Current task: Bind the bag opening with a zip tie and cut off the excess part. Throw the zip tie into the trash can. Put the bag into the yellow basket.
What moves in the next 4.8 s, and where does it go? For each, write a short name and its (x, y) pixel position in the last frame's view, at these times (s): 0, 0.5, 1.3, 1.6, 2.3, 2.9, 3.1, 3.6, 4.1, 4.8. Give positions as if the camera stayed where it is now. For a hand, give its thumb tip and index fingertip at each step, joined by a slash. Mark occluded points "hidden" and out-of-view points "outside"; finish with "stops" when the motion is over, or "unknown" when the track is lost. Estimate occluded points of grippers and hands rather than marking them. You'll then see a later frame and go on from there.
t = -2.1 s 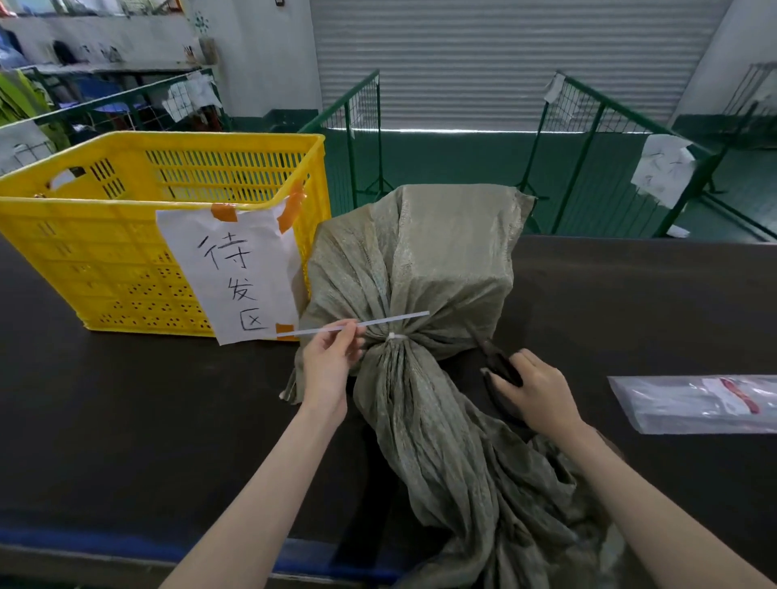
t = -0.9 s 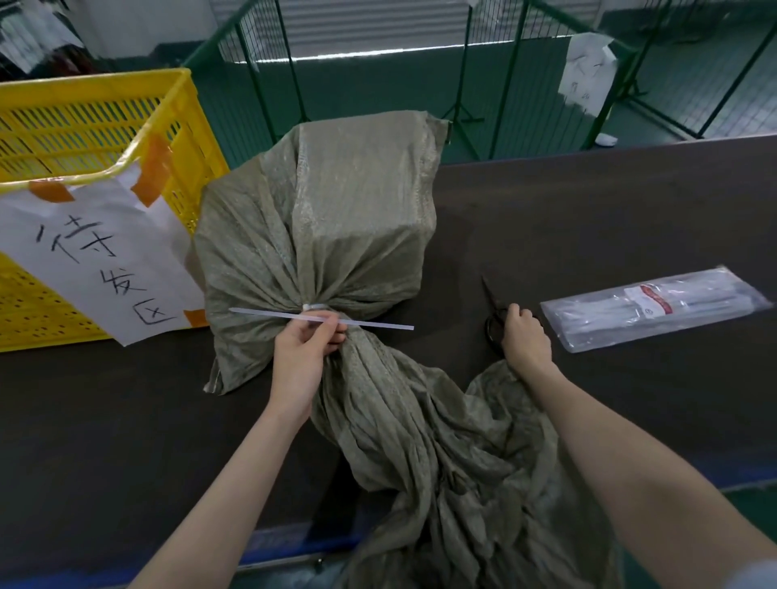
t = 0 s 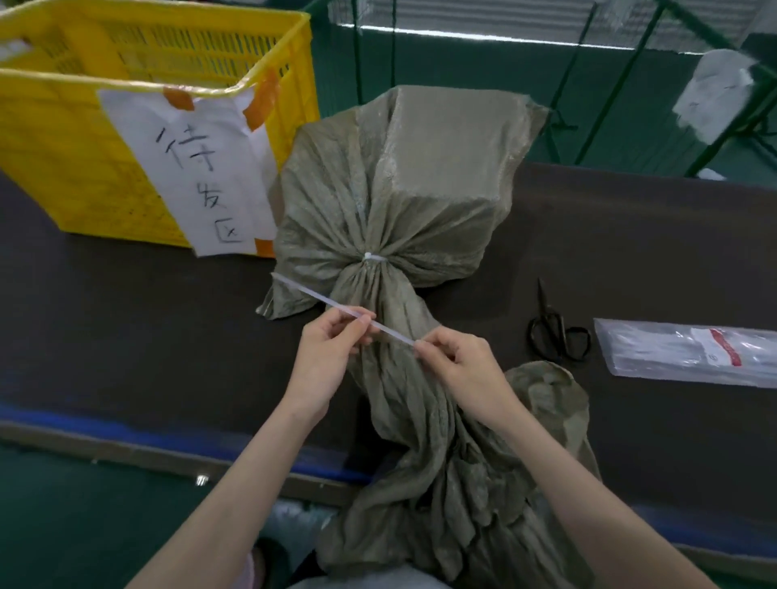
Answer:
white zip tie offcut: (346, 310) (215, 488) outside outside outside hidden hidden hidden hidden hidden
left hand: (366, 317)/(375, 315) (217, 477)/(224, 477) outside outside outside outside outside (93, 509)/(108, 514) (333, 330)/(345, 332) (361, 396)/(417, 331)
right hand: (416, 344)/(419, 362) (286, 484)/(286, 509) outside outside (219, 579)/(230, 583) outside outside (227, 490)/(208, 498) (412, 369)/(442, 323) (406, 403)/(446, 354)

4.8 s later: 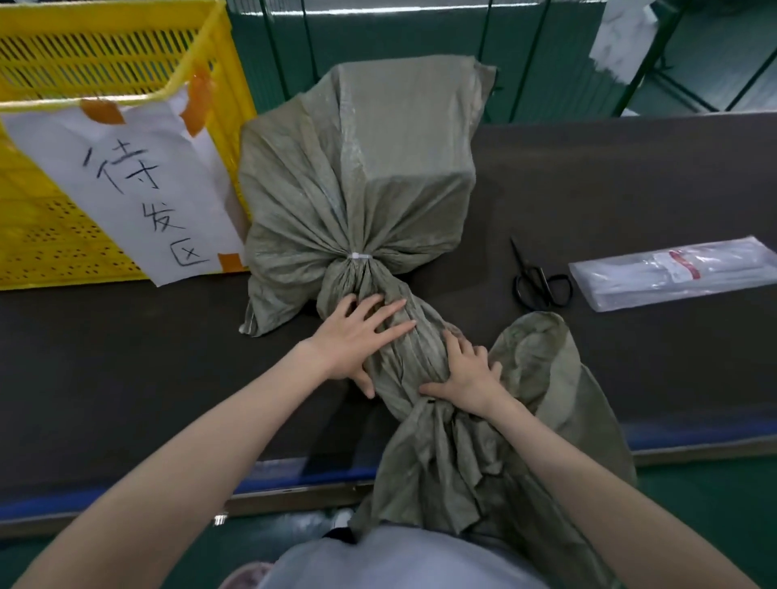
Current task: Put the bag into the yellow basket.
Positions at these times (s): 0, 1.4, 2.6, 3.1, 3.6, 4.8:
gray-green woven bag: (364, 240) (357, 147) (337, 172) (337, 179) (332, 182) (342, 214)
left hand: (373, 391)/(413, 313) (372, 162)/(376, 150) (290, 173)/(376, 139) (305, 147)/(312, 126) (293, 140)/(305, 135) (267, 73)/(255, 33)
right hand: (418, 386)/(444, 329) (456, 31)/(408, 8) (410, 137)/(392, 90) (440, 249)/(411, 163) (428, 157)/(406, 139) (406, 131)/(403, 96)

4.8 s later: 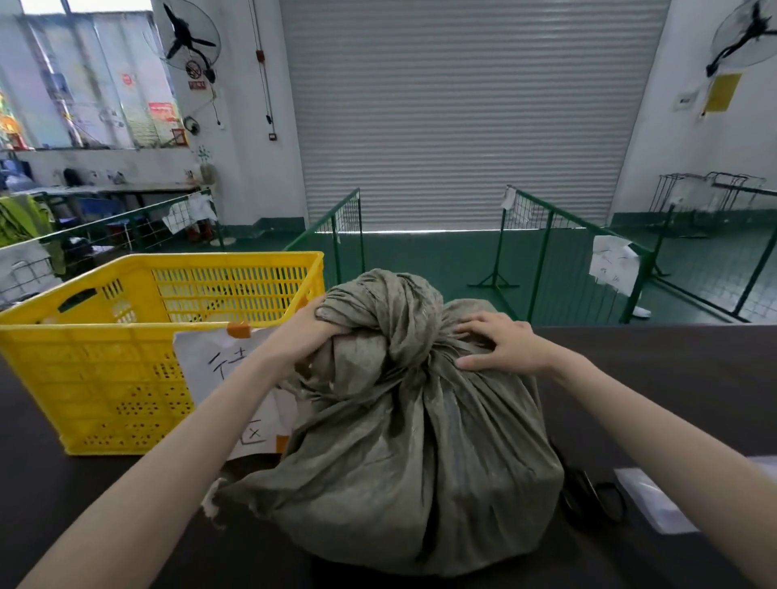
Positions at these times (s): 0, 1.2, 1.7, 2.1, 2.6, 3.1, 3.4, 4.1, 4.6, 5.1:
gray-green woven bag: (407, 425) (426, 446) (447, 314) (415, 190) (190, 171) (81, 220) (109, 236) (181, 266) (192, 276) (181, 298)
left hand: (362, 324)/(356, 298) (414, 403)/(390, 366) (422, 237)/(423, 199) (395, 104)/(387, 80) (151, 91)/(139, 67) (38, 136)/(32, 108) (86, 160)/(87, 140) (185, 217)/(203, 198) (194, 241)/(205, 219) (159, 309)/(136, 282)
right hand: (453, 360)/(449, 331) (469, 338)/(485, 340) (545, 221)/(558, 220) (523, 146)/(535, 135) (268, 116)/(268, 106) (147, 140)/(145, 137) (189, 181)/(189, 182) (270, 244)/(268, 247) (271, 253)/(271, 256) (223, 280)/(233, 276)

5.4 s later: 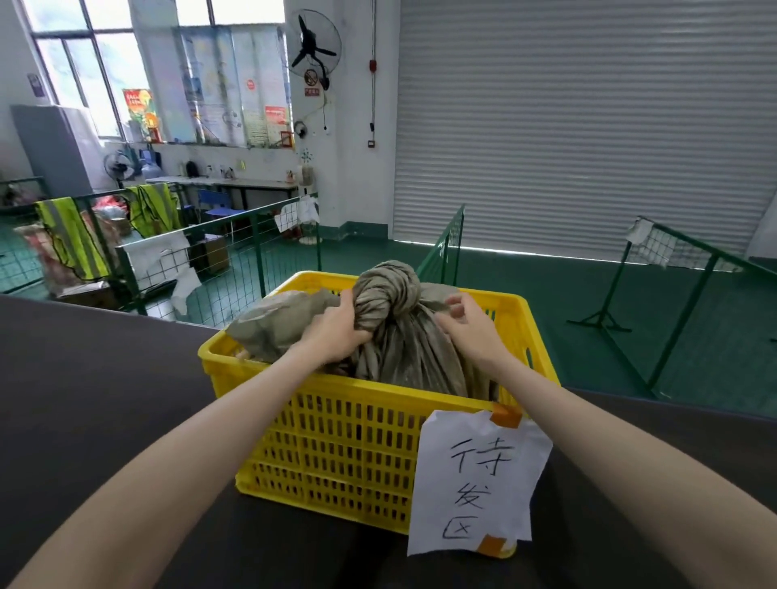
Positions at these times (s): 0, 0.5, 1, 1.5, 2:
gray-green woven bag: (382, 336) (379, 340) (400, 346) (404, 348) (407, 347)
left hand: (366, 331)/(349, 302) (357, 343)/(360, 308) (343, 368)/(337, 366) (342, 366)/(328, 345) (355, 340)/(340, 357)
right hand: (434, 313)/(442, 302) (424, 328)/(434, 304) (468, 342)/(447, 315) (468, 385)/(458, 379) (485, 377)/(458, 364)

